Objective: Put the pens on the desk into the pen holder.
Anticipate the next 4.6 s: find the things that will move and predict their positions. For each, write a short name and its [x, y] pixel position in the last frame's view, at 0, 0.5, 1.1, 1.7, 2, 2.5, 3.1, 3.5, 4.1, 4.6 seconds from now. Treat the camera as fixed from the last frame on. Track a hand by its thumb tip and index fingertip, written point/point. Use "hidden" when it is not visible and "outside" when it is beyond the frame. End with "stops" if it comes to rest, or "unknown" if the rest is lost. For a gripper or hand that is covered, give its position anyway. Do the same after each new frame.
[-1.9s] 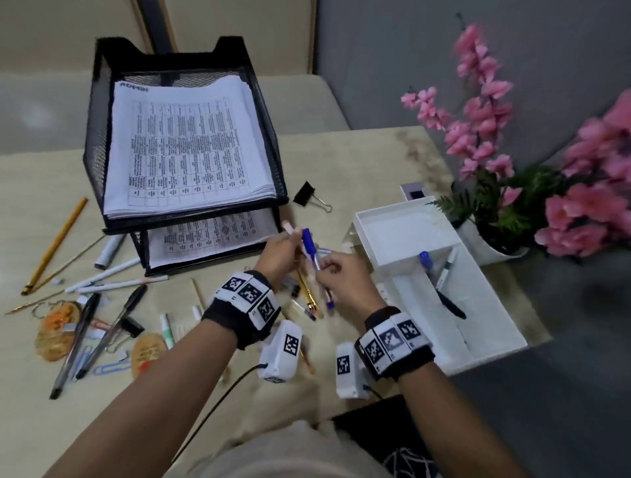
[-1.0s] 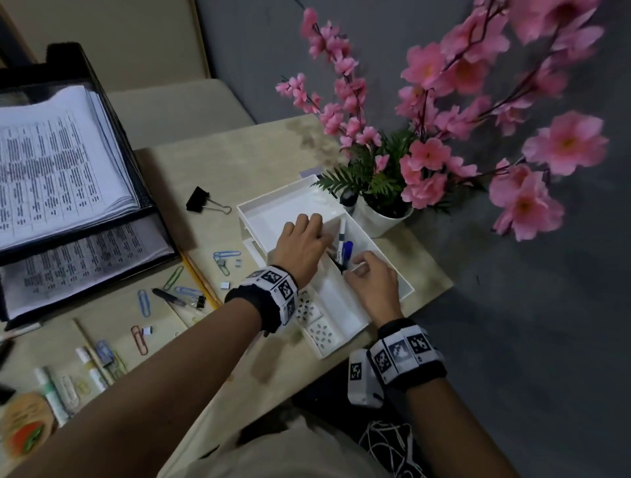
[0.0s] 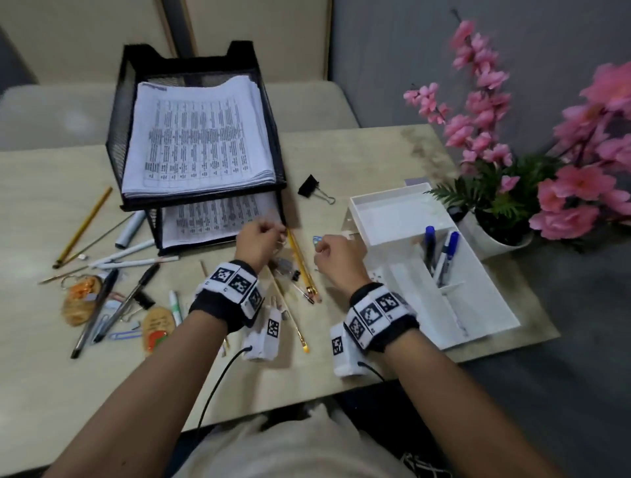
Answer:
wide wooden paintbrush: [302, 270] [302, 270] [268, 219] [256, 234] [245, 240] [255, 249] [343, 211] [458, 225] [442, 205] [443, 212]
yellow pencil: [304, 264] [304, 264] [294, 256] [274, 281] [241, 275] [249, 289] [332, 251] [440, 268] [447, 250] [452, 256]
slim clear pen with black tip: [301, 292] [301, 292] [301, 292] [290, 277] [285, 272] [276, 298] [363, 260] [470, 285] [480, 262] hidden
medium wooden paintbrush: [289, 313] [289, 313] [289, 313] [289, 313] [289, 313] [291, 324] [403, 266] [493, 314] [469, 301] [485, 270]
left hand: [273, 232]/[283, 233] [267, 244]/[276, 242] [268, 231]/[272, 248] [268, 238]/[272, 246] [250, 249]/[258, 260] [265, 251]/[268, 260] [358, 216]/[363, 229] [479, 241]/[489, 253] [475, 210]/[477, 233] [463, 246]/[451, 229]
right hand: [322, 253]/[317, 251] [328, 270]/[331, 273] [316, 274]/[316, 277] [293, 287]/[292, 289] [302, 292]/[305, 291] [292, 304]/[300, 314] [413, 268]/[407, 268] [528, 291]/[519, 302] [483, 257]/[480, 266] [490, 234]/[493, 232]

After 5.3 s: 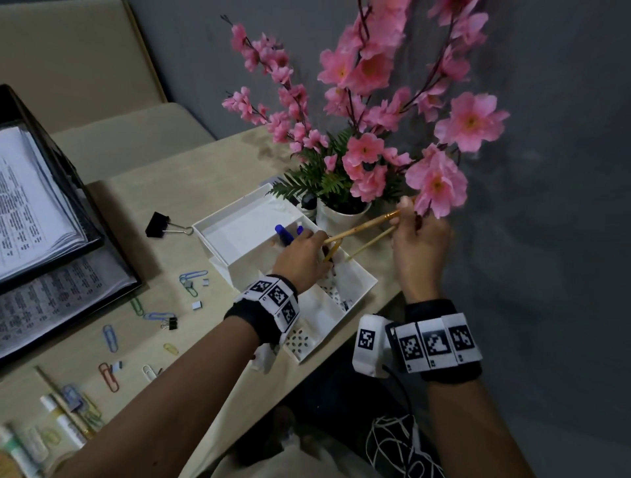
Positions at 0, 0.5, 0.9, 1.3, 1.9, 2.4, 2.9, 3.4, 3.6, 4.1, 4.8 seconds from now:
wide wooden paintbrush: [363, 227] [387, 247] [359, 257] [347, 262] [358, 281] stops
yellow pencil: [331, 251] [306, 235] [301, 227] [313, 253] [308, 233] stops
medium wooden paintbrush: [371, 243] [389, 265] [358, 282] [346, 270] [349, 282] [352, 291] stops
slim paintbrush with gold ferrule: [63, 402] [63, 402] [63, 402] [63, 402] [63, 402] [63, 402] [63, 402] [63, 402] [74, 409] outside outside
white marker with yellow band: [63, 421] [63, 421] [63, 421] [63, 421] [63, 421] [63, 421] [63, 421] [63, 421] [63, 421] [63, 421] outside
left hand: [329, 259]/[326, 247] [307, 231]/[297, 223] [331, 251]/[326, 263] [306, 210]/[303, 203] [230, 244]/[235, 240] outside outside [42, 401]/[59, 379] [43, 411]/[68, 376] outside outside
right hand: [406, 203]/[394, 215] [428, 226]/[418, 243] [366, 242]/[366, 249] [364, 241]/[356, 236] [305, 247]/[307, 240] [66, 405]/[83, 399] [82, 401]/[88, 394] [87, 430]/[99, 418] [83, 426]/[99, 402] [53, 415]/[59, 417] outside

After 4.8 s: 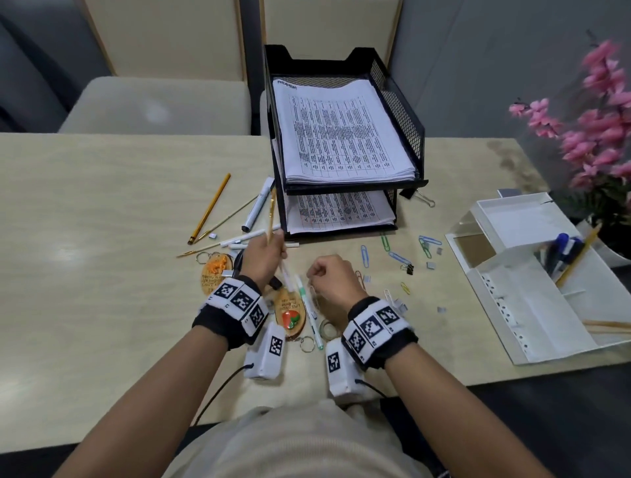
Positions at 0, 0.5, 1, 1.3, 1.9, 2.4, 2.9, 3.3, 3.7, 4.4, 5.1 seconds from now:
slim paintbrush with gold ferrule: [270, 222] [242, 225] [208, 228] [209, 231] [224, 222] [265, 235] [513, 199] [597, 223] [615, 229] outside outside
white marker with yellow band: [286, 276] hidden hidden hidden hidden hidden [480, 223] [563, 254] [573, 268] [591, 255] [580, 264]
white marker with green band: [310, 311] [300, 271] [216, 229] [214, 230] [231, 224] [272, 235] [520, 194] [603, 215] [615, 229] outside hidden
thin white pen: [251, 245] [251, 245] [255, 244] [266, 257] [250, 230] [278, 232] [522, 203] [602, 260] [615, 275] outside hidden
black ballpoint pen: [262, 276] [262, 276] [262, 276] [262, 276] [262, 276] [285, 279] [562, 235] outside outside hidden hidden
left hand: [281, 227]/[288, 250] [253, 228]/[267, 247] [228, 238]/[226, 254] [226, 238]/[236, 250] [235, 229]/[242, 247] [275, 244]/[279, 260] [512, 207]/[504, 227] [589, 232]/[599, 248] [596, 246]/[602, 257] outside/[598, 263] [596, 257]/[583, 253]
right hand: [314, 276]/[307, 278] [293, 265]/[301, 264] [284, 245]/[278, 242] [294, 261]/[293, 256] [271, 240]/[264, 235] [305, 273]/[302, 273] [566, 239]/[560, 228] outside [620, 256]/[612, 262] outside outside

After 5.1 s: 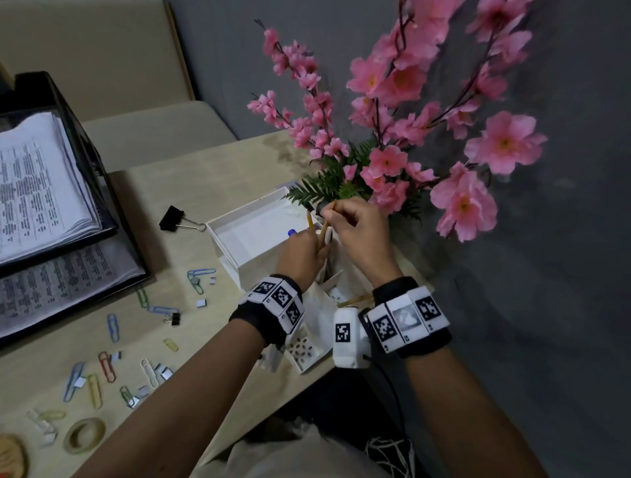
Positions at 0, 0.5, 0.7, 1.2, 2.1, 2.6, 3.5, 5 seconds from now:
slim paintbrush with gold ferrule: [323, 237] [361, 268] [349, 290] [357, 292] stops
left hand: [326, 242]/[320, 240] [308, 255]/[321, 221] [303, 257]/[320, 218] [142, 280]/[154, 281] outside outside outside outside
right hand: [327, 208]/[324, 216] [380, 247]/[380, 249] [367, 280]/[367, 284] [192, 255]/[189, 249] outside outside outside outside

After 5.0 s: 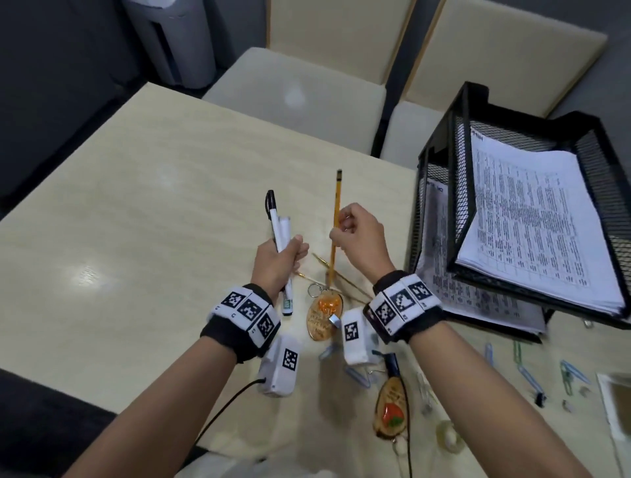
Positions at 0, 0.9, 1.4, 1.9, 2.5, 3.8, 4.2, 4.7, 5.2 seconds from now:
black ballpoint pen: [273, 217] [425, 297] outside outside outside outside outside outside outside
long white pen: [278, 241] [403, 300] outside outside outside outside outside outside outside
thick white marker: [286, 266] [388, 312] [605, 444] outside outside hidden hidden hidden outside
yellow pencil with dark end: [335, 227] [443, 291] outside outside outside hidden outside stops
left hand: [298, 235]/[304, 243] [430, 322]/[409, 326] outside outside outside outside outside outside outside
right hand: [333, 230]/[337, 225] [460, 265]/[450, 271] outside outside outside outside outside outside outside

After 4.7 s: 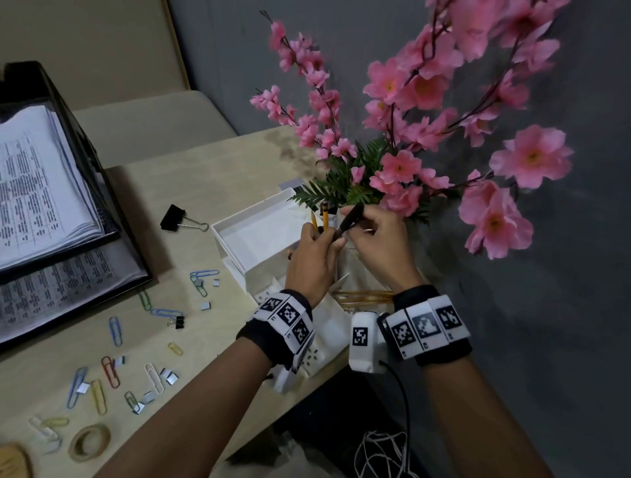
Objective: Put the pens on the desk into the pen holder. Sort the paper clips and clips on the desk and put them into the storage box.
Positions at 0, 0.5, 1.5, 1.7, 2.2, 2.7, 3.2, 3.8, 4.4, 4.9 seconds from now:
black ballpoint pen: [346, 225] [337, 251] [325, 258] [325, 258] [325, 258] [325, 258] [325, 258] [325, 258] [325, 258] hidden
long white pen: [348, 253] [334, 277] [334, 277] [334, 277] [334, 277] [334, 277] [334, 277] [334, 277] [334, 277] hidden
thin wooden paintbrush: outside outside outside outside outside outside outside outside outside [162, 277]
thin wooden paintbrush: outside outside outside outside outside outside outside outside outside [171, 272]
oval wooden keychain with orange decoration: outside outside outside outside outside outside outside outside outside [258, 223]
left hand: [343, 235]/[336, 240] [307, 251]/[311, 232] [116, 282]/[138, 279] outside outside outside outside outside outside [167, 259]/[164, 270]
right hand: [351, 224]/[337, 211] [349, 224]/[343, 217] [172, 238]/[153, 208] outside outside outside outside outside outside [256, 211]/[251, 199]

